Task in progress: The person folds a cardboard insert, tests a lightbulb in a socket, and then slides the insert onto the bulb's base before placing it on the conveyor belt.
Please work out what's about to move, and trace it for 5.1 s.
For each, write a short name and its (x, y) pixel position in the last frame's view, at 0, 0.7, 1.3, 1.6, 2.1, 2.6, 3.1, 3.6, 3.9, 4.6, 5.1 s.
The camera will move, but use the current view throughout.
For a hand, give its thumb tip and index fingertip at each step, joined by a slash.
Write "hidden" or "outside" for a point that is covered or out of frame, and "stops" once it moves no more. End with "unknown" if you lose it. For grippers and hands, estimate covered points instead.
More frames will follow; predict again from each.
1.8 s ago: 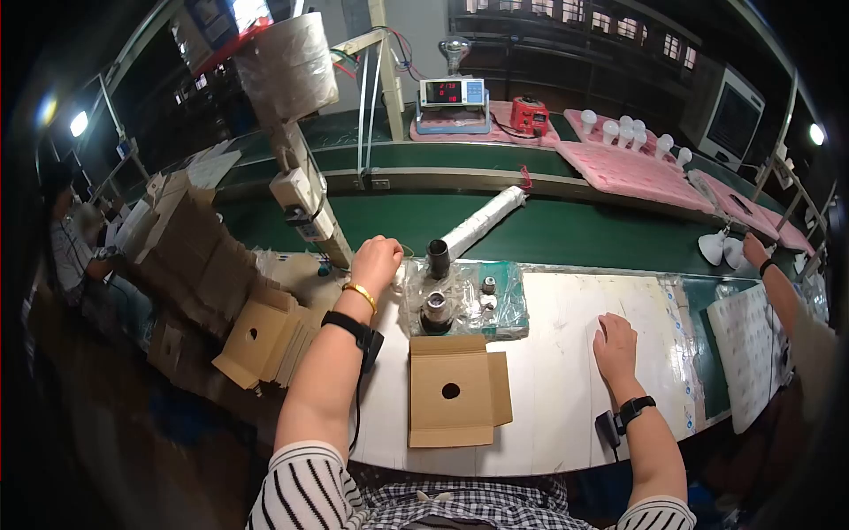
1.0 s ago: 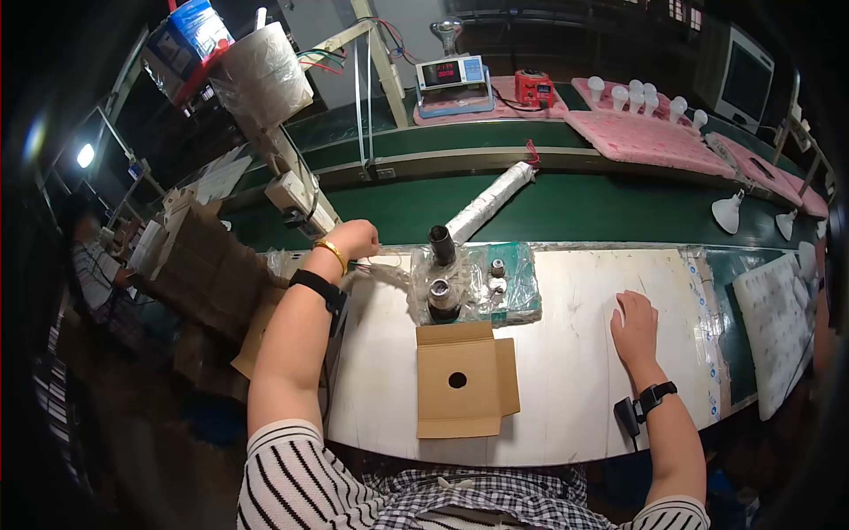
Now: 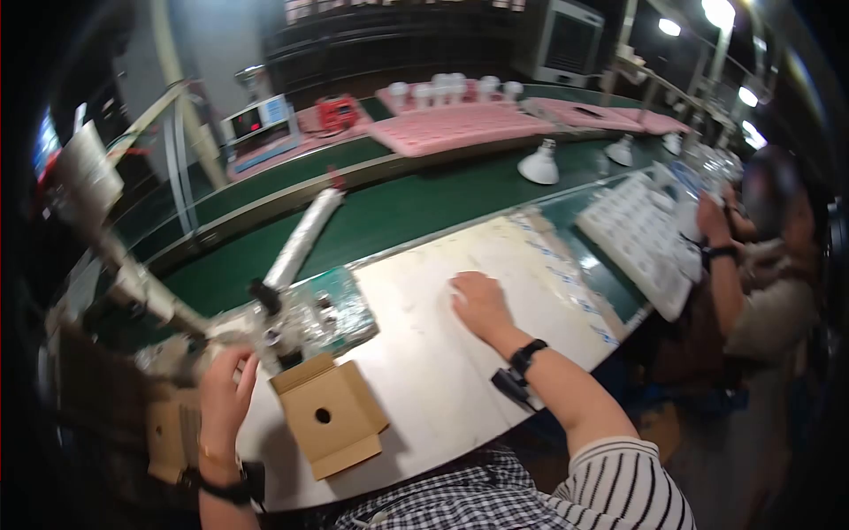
left hand: (250, 361)/(248, 355) (298, 464)/(296, 464) stops
right hand: (456, 300)/(455, 285) (457, 301)/(454, 287) (472, 293)/(465, 280) (455, 296)/(457, 281) (453, 296)/(458, 283) (469, 290)/(462, 276) unknown

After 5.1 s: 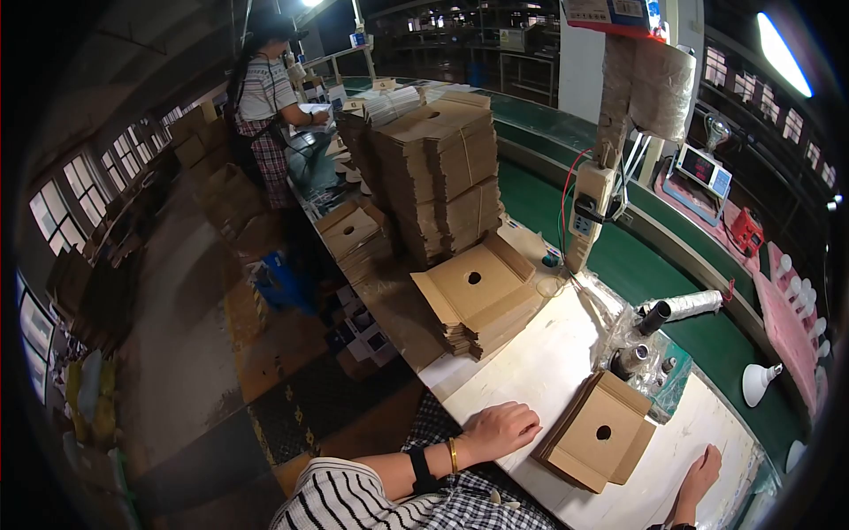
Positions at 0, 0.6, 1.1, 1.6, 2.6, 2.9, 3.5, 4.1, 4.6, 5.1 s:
white reflector lightbulb: (757, 383) (757, 383) (757, 383) (775, 359) (720, 389) (722, 355) (707, 344) (711, 356) (750, 387) (630, 267)
cardboard insert with hole: (604, 432) (604, 432) (604, 432) (604, 432) (604, 432) (604, 432) (608, 431) (657, 389) (724, 364) (643, 237)
left hand: (537, 429)/(531, 426) (538, 429)/(531, 427) (535, 429)/(529, 428) (531, 417)/(527, 417) (659, 411)/(679, 370) (603, 465)/(613, 441) (589, 462)/(593, 453) (629, 413)/(626, 406) (723, 362)/(724, 357) (639, 239)/(642, 236)
right hand: (705, 461)/(712, 448) (705, 461)/(712, 448) (709, 446)/(719, 435) (756, 347)/(760, 340) (684, 416)/(716, 339) (681, 375)/(709, 331) (674, 364)/(698, 324) (686, 368)/(712, 330) (771, 391)/(762, 361) (789, 399)/(799, 389)

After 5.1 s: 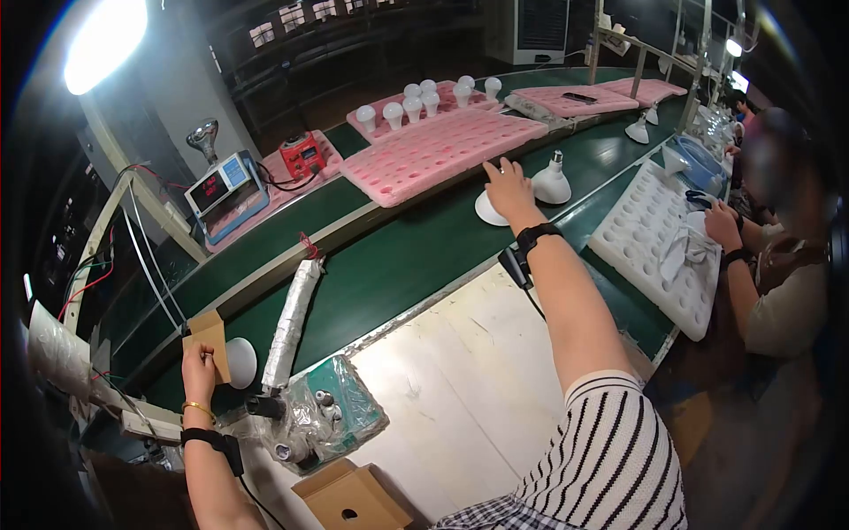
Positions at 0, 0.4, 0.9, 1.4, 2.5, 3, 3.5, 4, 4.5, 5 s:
white reflector lightbulb: (237, 362) (195, 401) (137, 462) stops
white reflector lightbulb: (490, 207) (401, 258) (277, 523) (263, 452) (263, 447) (267, 491) (232, 352) (200, 394) (171, 440) (171, 440)
white reflector lightbulb: (552, 182) (552, 182) (552, 182) (552, 182) (552, 182) (552, 182) (552, 182) (374, 269) (286, 490) (281, 421)
cardboard insert with hole: (207, 347) (149, 384) stops
cardboard insert with hole: (349, 511) (349, 511) (349, 511) (349, 511) (339, 518) (265, 467) (200, 348) (178, 370) stops
left hand: (207, 355)/(205, 349) (241, 373)/(243, 357) (337, 499)/(312, 457) outside outside (239, 487)/(254, 470) (200, 352)/(199, 347) (229, 377)/(225, 360) (334, 492)/(296, 455) outside
right hand: (487, 188)/(487, 167) (432, 231)/(431, 224) outside/(251, 461) (309, 443)/(267, 400) (301, 435)/(263, 396) (305, 427)/(296, 351) (417, 236)/(416, 203) (414, 251)/(411, 244) (308, 528)/(248, 459) (302, 437)/(267, 391)

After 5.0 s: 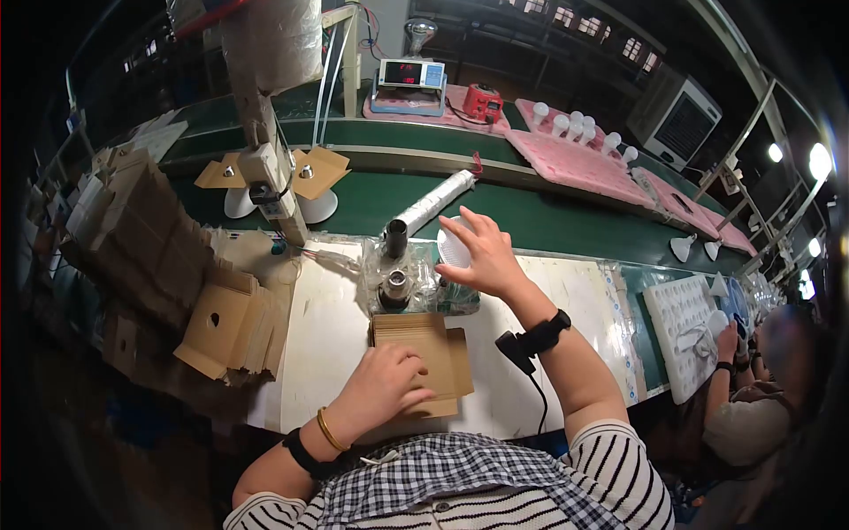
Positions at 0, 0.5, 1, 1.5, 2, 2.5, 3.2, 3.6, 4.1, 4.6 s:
white reflector lightbulb: (455, 245) (449, 242) (453, 242) (549, 244) (561, 248) (371, 205) (284, 227) stops
cardboard insert with hole: (415, 364) (415, 363) (417, 360) (444, 282) (486, 253) (362, 172) (312, 176) stops
left hand: (428, 393)/(420, 372) (432, 409)/(422, 391) (431, 402)/(427, 394) (402, 272)/(404, 276) (475, 237)/(483, 245) (361, 176)/(365, 171) (368, 329)/(366, 319) (323, 394)/(316, 401) stops
right hand: (442, 272)/(444, 222) (434, 266)/(437, 218) (435, 267)/(438, 217) (561, 241)/(563, 208) (574, 251)/(557, 219) (511, 282)/(518, 266) stops

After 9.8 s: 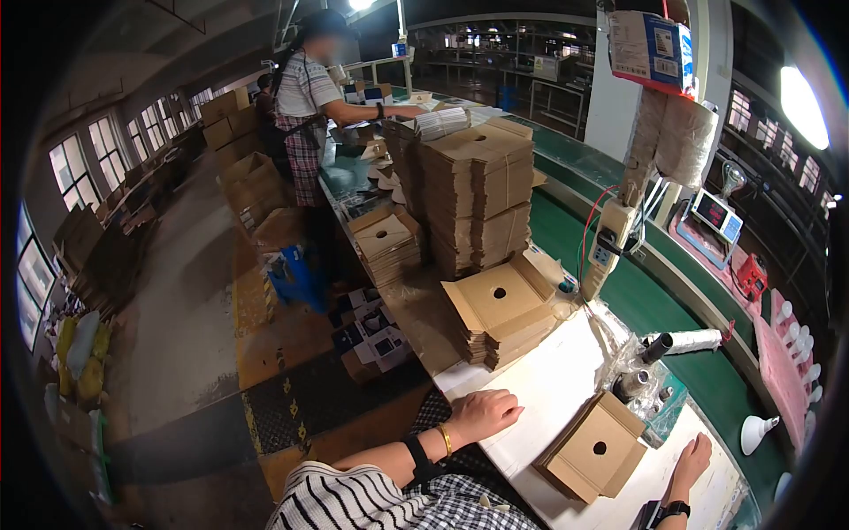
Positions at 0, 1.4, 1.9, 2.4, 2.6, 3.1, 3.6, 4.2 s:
white reflector lightbulb: (755, 432) (755, 432) (755, 432) (755, 432) (755, 432) (755, 432) (809, 377) (676, 406)

